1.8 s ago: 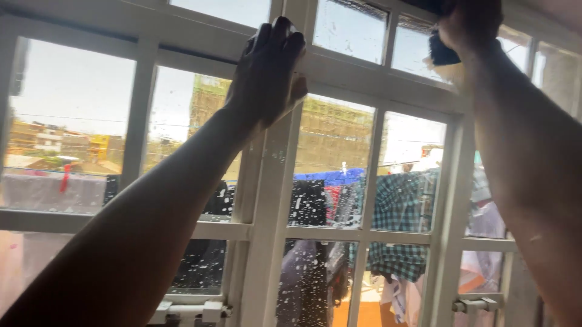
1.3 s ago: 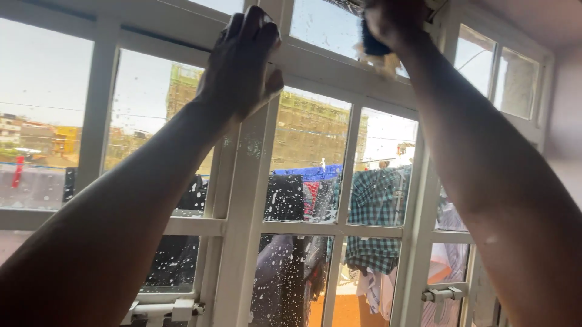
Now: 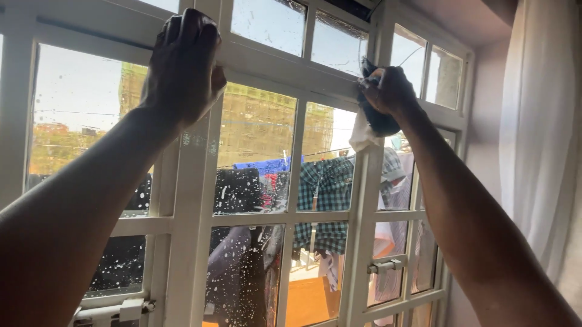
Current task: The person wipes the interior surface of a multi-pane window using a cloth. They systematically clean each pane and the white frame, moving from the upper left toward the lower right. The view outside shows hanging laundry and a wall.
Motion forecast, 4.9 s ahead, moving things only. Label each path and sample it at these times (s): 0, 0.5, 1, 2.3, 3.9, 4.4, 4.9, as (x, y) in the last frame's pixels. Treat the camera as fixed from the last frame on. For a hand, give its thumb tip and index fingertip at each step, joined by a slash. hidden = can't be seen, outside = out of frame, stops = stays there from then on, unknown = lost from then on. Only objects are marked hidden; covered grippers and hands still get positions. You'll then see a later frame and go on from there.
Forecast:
blue and white cleaning cloth: (374, 111) (322, 117) (348, 151) (355, 156) (343, 197) (278, 214) (211, 224)
left hand: (212, 69)/(212, 42) (212, 70)/(216, 51) (221, 73)/(224, 52) (230, 92)/(234, 58) (234, 88)/(242, 51) (237, 114)/(241, 79) (200, 123)/(229, 73)
right hand: (357, 82)/(370, 82) (316, 90)/(324, 66) (349, 126)/(362, 100) (356, 125)/(370, 112) (340, 162)/(336, 149) (277, 207)/(276, 178) (210, 196)/(219, 152)

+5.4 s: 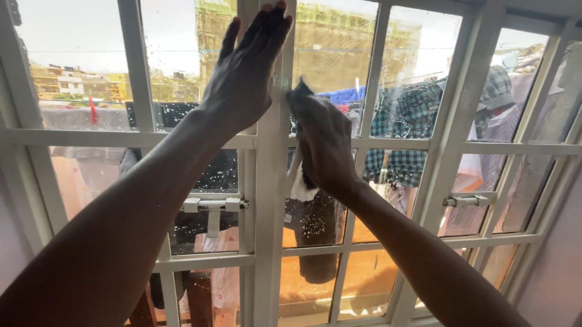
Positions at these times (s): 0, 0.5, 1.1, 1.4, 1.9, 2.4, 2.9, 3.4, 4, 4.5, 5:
blue and white cleaning cloth: (302, 145) (285, 116) (266, 137) (249, 235) (260, 258) (270, 277) (298, 238) (317, 246) (352, 228) (372, 245) (366, 247)
left hand: (253, 77)/(289, 16) (261, 70)/(267, 9) (243, 68)/(273, 14) (239, 93)/(250, 49) (193, 131)/(199, 101) (251, 169)/(260, 149) (255, 205)/(274, 185) (260, 212)/(276, 194) (283, 228)/(297, 213) (378, 248)/(358, 245) (385, 177)/(385, 177)
right hand: (303, 129)/(294, 109) (286, 78)/(279, 50) (276, 97)/(274, 83) (243, 222)/(256, 198) unknown

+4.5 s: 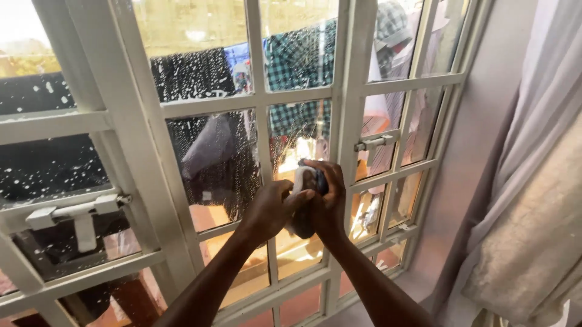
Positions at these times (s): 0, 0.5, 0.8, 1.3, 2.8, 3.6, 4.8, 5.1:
blue and white cleaning cloth: (307, 193) (301, 196) (309, 202) (340, 156) (326, 59) (328, 123) (306, 207) (309, 137)
left hand: (313, 194)/(296, 196) (309, 123)/(309, 123) (313, 117)/(309, 108) (318, 137)/(325, 134) (267, 115)/(280, 107) (259, 128)/(270, 122) (254, 137)/(272, 134) (257, 135)/(273, 133)
right hand: (304, 172)/(305, 164) (308, 203)/(315, 187) (320, 216)/(308, 199) (335, 142)/(351, 146) (315, 76)/(328, 45) (327, 137)/(324, 124) (298, 210)/(306, 194) (295, 155)/(303, 131)

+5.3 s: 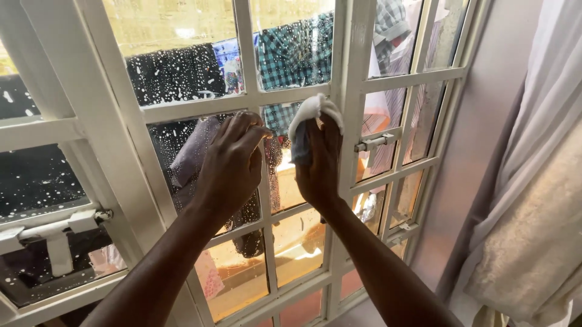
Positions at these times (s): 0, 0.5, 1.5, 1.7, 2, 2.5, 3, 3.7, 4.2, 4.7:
blue and white cleaning cloth: (311, 127) (326, 103) (320, 102) (323, 1) outside outside outside outside outside outside
left hand: (250, 144)/(269, 141) (227, 133)/(242, 120) (247, 144)/(261, 136) (261, 135)/(273, 120) (269, 99)/(279, 85) (271, 98)/(279, 88) (275, 91)/(278, 85) (263, 80)/(275, 75) (272, 76)/(274, 74) (272, 83)/(274, 76)
right hand: (301, 141)/(306, 121) (307, 124)/(320, 100) (302, 123)/(318, 101) (308, 27)/outside outside outside outside outside outside outside

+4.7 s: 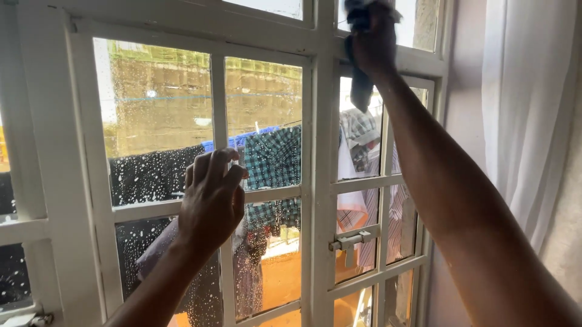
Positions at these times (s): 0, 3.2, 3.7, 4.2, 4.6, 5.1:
blue and white cleaning cloth: (362, 36) (436, 26) (418, 32) (408, 8) outside outside
right hand: (364, 34)/(356, 17) (442, 14)/(436, 20) (421, 12)/(416, 1) (398, 4)/outside outside outside

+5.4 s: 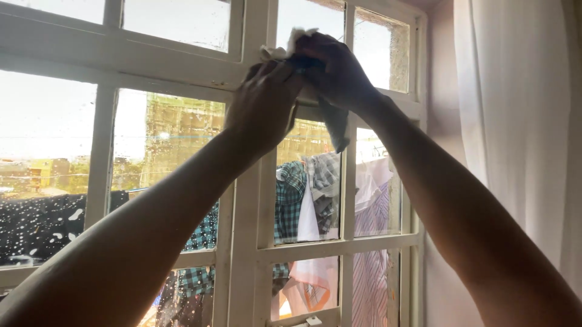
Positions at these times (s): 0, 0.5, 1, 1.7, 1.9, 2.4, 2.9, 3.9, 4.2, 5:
blue and white cleaning cloth: (309, 68) (307, 79) (328, 81) (423, 109) (370, 97) (326, 107) (341, 138) (415, 130) (420, 141) (427, 129)
left hand: (292, 94)/(300, 86) (268, 76)/(276, 83) (257, 71)/(269, 75) (260, 59)/(272, 67) (257, 62)/(272, 65) (251, 72)/(264, 65) (345, 142)/(339, 142) (301, 102)/(313, 101) (305, 101)/(314, 98) (312, 100)/(320, 99)
right hand: (303, 66)/(297, 64) (290, 65)/(298, 74) (303, 84)/(299, 56) (421, 93)/(422, 84) (350, 87)/(357, 74) (326, 78)/(324, 72) (344, 118)/(350, 101) (418, 126)/(422, 100) (426, 131)/(429, 111) (425, 129)/(437, 102)

